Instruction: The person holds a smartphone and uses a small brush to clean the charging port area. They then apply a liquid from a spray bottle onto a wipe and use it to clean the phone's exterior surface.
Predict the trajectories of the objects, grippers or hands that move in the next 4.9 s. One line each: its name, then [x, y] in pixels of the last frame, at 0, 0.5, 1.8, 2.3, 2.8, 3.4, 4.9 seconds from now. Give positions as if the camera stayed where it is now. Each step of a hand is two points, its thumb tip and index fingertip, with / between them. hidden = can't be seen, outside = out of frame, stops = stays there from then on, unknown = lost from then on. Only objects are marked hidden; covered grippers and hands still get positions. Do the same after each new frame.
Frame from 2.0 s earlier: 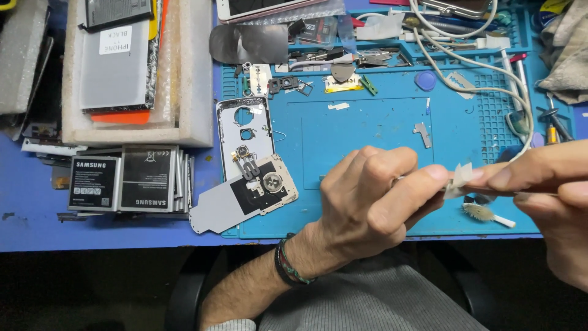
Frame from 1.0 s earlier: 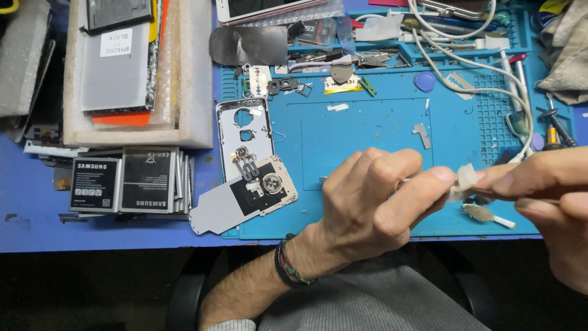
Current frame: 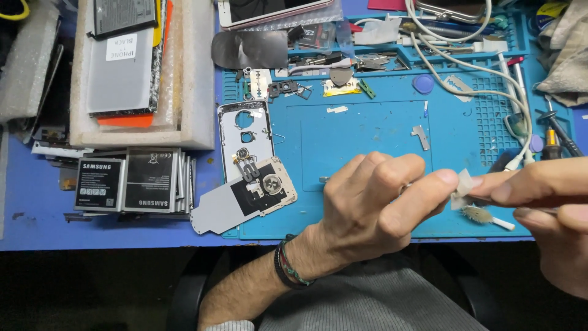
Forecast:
gold smartphone: [415, 187] [415, 184] [415, 184] [420, 185] [422, 188] [412, 186] [398, 173]
small white wipe: [464, 188] [471, 188] [473, 196] [481, 191] [471, 192] [461, 191] [448, 173]
metal tweezers: [535, 208] [536, 205] [541, 209] [546, 208] [542, 206] [534, 204] [559, 207]
left hand: [442, 185]/[445, 177] [441, 184]/[447, 171] [445, 185]/[447, 170] [450, 187]/[459, 170] [448, 200]/[452, 171] [440, 199]/[433, 162] [440, 186]/[429, 155]
right hand: [526, 194]/[503, 189] [535, 191]/[509, 185] [537, 202]/[512, 192] [533, 193]/[504, 192] [524, 189]/[506, 187] [528, 212]/[495, 196] [446, 207]/[445, 166]

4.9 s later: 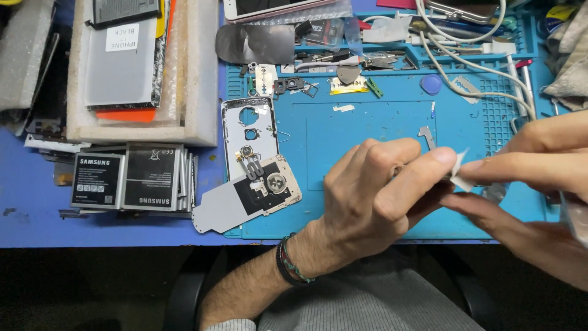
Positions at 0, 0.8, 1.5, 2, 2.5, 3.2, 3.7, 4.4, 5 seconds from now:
gold smartphone: [409, 172] [416, 175] [417, 183] [420, 182] [417, 179] [414, 177] [418, 183] [417, 172] [417, 171]
small white wipe: [459, 173] [481, 169] [457, 184] [463, 177] [460, 174] [456, 171] [459, 191] [463, 183] [466, 181]
metal tweezers: [571, 210] [555, 136] [563, 136] hidden hidden [519, 193] [515, 186] [520, 183] [523, 177]
left hand: [451, 186]/[443, 155] [427, 157]/[452, 177] [418, 171]/[457, 201] [412, 168]/[456, 196] [411, 168]/[455, 192] [414, 165]/[453, 190] [439, 176]/[423, 195] [450, 181]/[436, 178] [451, 178]/[442, 174]
right hand: [455, 207]/[456, 166] [493, 145]/[476, 144] [465, 170]/[449, 166] unknown

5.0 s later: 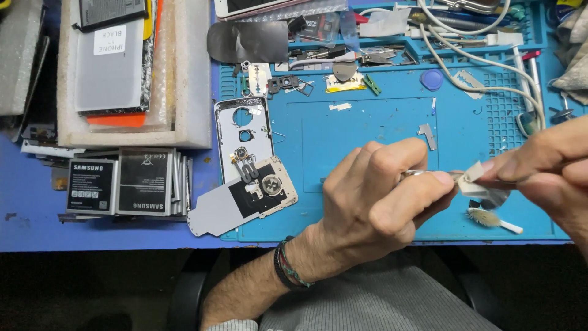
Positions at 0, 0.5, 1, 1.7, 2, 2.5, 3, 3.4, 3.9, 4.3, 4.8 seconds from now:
gold smartphone: [415, 175] [417, 175] [419, 179] [415, 179] [413, 177] [427, 184] [443, 190] [438, 185] [431, 197] [388, 197] [414, 208]
small white wipe: [470, 181] [474, 183] [480, 187] [476, 186] [472, 182] [488, 188] [502, 196] [527, 163] [519, 153] [431, 172] [431, 172]
metal tweezers: [531, 177] [536, 176] [540, 176] [537, 172] [538, 172] [552, 174] [569, 178] [574, 155] [573, 125] [586, 215] [568, 133]
left hand: [452, 182]/[441, 178] [453, 184]/[442, 178] [442, 168]/[454, 182] [446, 169]/[449, 179] [450, 173]/[447, 177] [448, 172]/[463, 186] [457, 175]/[480, 194] [457, 181]/[463, 183] [452, 198]/[423, 184] [418, 199]/[373, 137] [468, 227]/[469, 151]
right hand: [523, 169]/[506, 166] [520, 172]/[502, 168] [515, 172]/[500, 184] [525, 172]/[509, 175] [524, 173]/[506, 165] [508, 176]/[510, 203] [497, 175]/[538, 226] [576, 150]/[544, 157] [562, 124]/[563, 108] [541, 203]/[526, 184] [579, 145]/[579, 121]

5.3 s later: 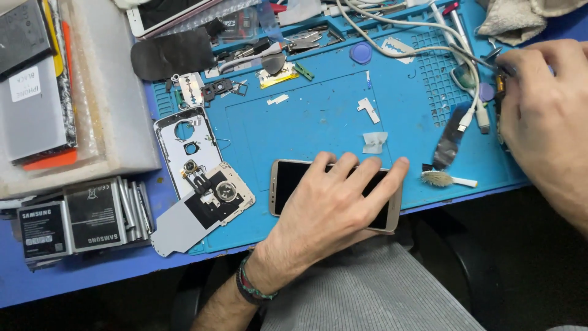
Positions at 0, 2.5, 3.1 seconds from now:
gold smartphone: [335, 195] [271, 256] [271, 256]
left hand: [381, 183]/[402, 160] outside outside
right hand: [515, 74]/[509, 56] outside outside

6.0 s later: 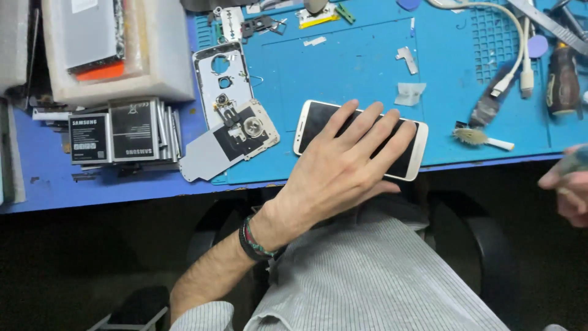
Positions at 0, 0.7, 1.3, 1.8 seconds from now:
gold smartphone: [360, 141] [378, 90] [382, 101] [381, 102]
green and white toothbrush: [571, 164] [501, 131] [436, 94] [428, 90]
left hand: [398, 186]/[408, 125] [400, 94]/[440, 35] [399, 118]/[428, 42] [400, 115]/[424, 43]
right hand: [540, 176]/[547, 160] [500, 141]/[510, 137] [438, 102]/[448, 99] [430, 95]/[445, 98]

